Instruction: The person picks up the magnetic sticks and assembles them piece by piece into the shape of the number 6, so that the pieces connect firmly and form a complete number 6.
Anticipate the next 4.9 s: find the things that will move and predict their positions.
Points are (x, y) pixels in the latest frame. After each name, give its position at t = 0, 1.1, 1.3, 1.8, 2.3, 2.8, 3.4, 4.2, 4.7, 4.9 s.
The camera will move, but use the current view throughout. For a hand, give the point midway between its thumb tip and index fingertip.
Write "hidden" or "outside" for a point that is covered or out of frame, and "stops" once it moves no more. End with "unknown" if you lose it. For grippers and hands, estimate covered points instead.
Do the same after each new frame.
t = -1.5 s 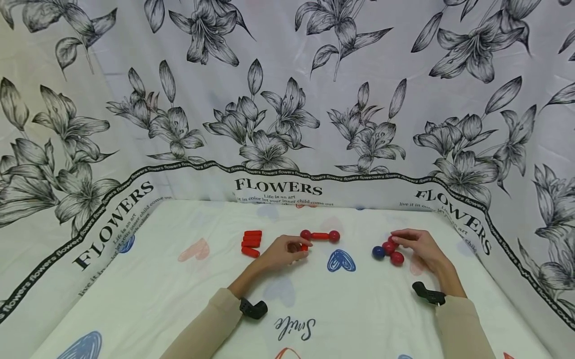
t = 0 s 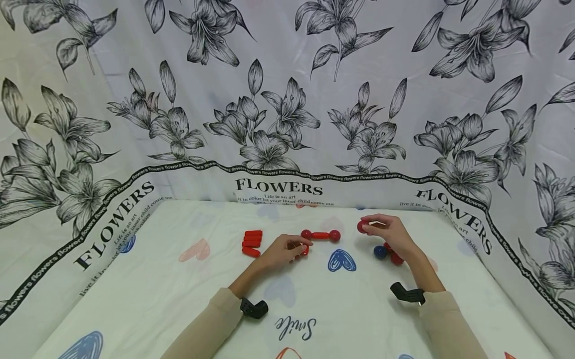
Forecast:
red magnetic ball: (363, 226) (328, 245) (320, 249) (312, 258) (305, 259) stops
right hand: (359, 224) (323, 241) (314, 248) (306, 257) (300, 259) (301, 259) (319, 232) stops

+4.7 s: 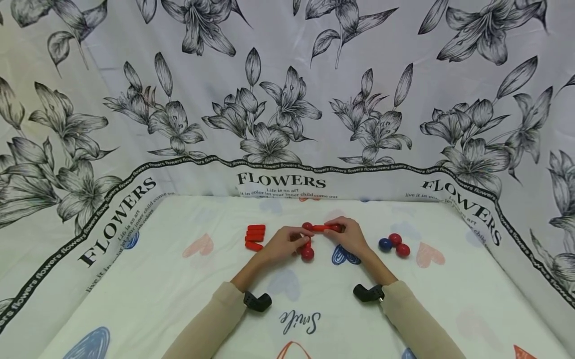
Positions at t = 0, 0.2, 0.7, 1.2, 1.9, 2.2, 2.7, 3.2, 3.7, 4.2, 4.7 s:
red magnetic stick: (254, 246) (254, 246) (254, 246) (254, 246) (252, 246) (252, 247) (263, 246) (272, 245) (275, 246) (282, 254) (297, 265)
left hand: (305, 240) (301, 238) (275, 236) (251, 240) (246, 249) (248, 249) (257, 249) (265, 247) (271, 252) (279, 259) (295, 271)

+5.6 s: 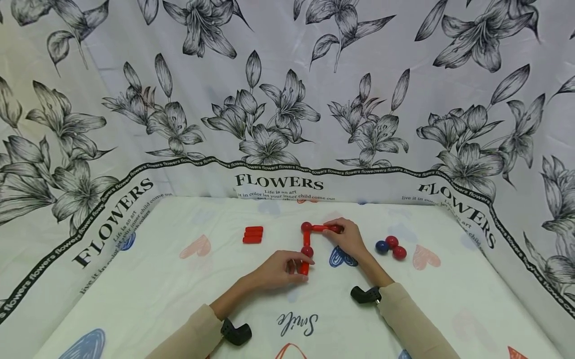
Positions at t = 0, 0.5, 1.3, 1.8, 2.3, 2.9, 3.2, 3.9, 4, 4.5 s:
red magnetic ball: (392, 242) (392, 242) (392, 242) (392, 242) (392, 242) (392, 242) (392, 242) (391, 239) (392, 237) (388, 229)
right hand: (318, 228) (318, 228) (318, 228) (328, 229) (349, 232) (375, 228) (385, 231) (385, 236) (387, 234) (384, 225)

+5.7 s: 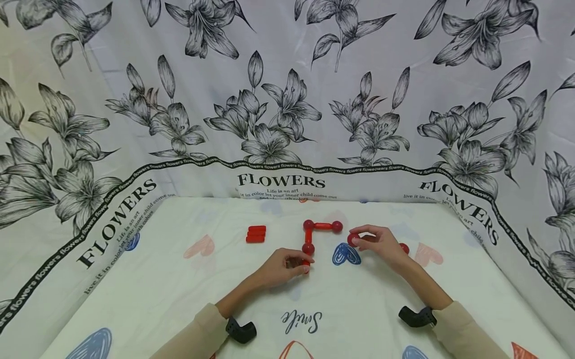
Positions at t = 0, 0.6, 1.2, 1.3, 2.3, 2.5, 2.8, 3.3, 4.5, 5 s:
red magnetic ball: (353, 239) (335, 250) (321, 263) (319, 267) (305, 274) stops
left hand: (305, 268) (304, 265) (304, 262) (304, 263) (303, 261) (303, 261) (302, 261) (304, 262) (280, 237) (250, 222)
right hand: (348, 237) (329, 248) (316, 263) (313, 267) (299, 275) (300, 275) (300, 275) (319, 242) (328, 224) (327, 224)

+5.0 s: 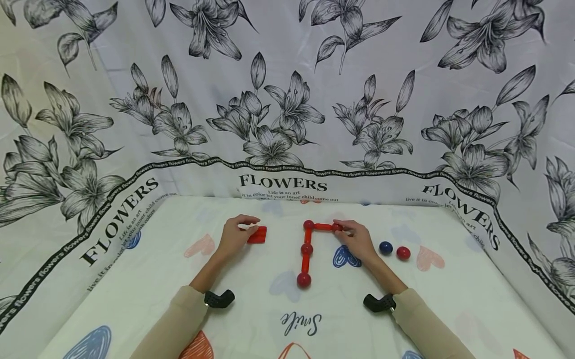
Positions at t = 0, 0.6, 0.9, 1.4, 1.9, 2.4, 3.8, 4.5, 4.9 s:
red magnetic stick: (260, 229) (259, 228) (258, 227) (257, 226) (261, 222) (269, 223) (314, 232) (322, 237) (322, 239)
left hand: (251, 224) (249, 227) (249, 227) (248, 224) (252, 220) (262, 224) (305, 232) (316, 238) (311, 232)

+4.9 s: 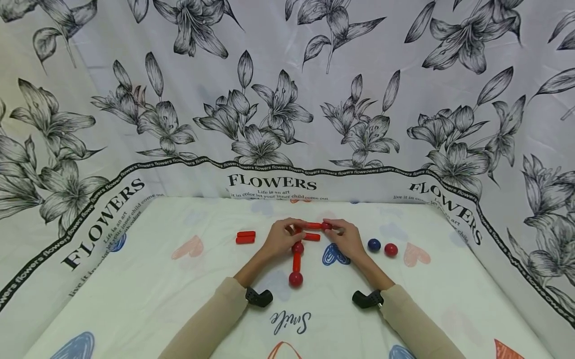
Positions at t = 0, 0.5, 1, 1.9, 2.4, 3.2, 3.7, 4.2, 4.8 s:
red magnetic stick: (311, 237) (311, 237) (311, 237) (312, 245) (312, 250) stops
red magnetic stick: (246, 234) (246, 234) (246, 234) (246, 234) (246, 234) (246, 234) (246, 234) (247, 234) (255, 227)
left hand: (301, 230) (295, 235) (296, 235) (296, 235) (295, 236) (285, 250) (243, 228) (236, 233) (243, 226)
right hand: (319, 226) (320, 223) (310, 239) (312, 245) (312, 250) stops

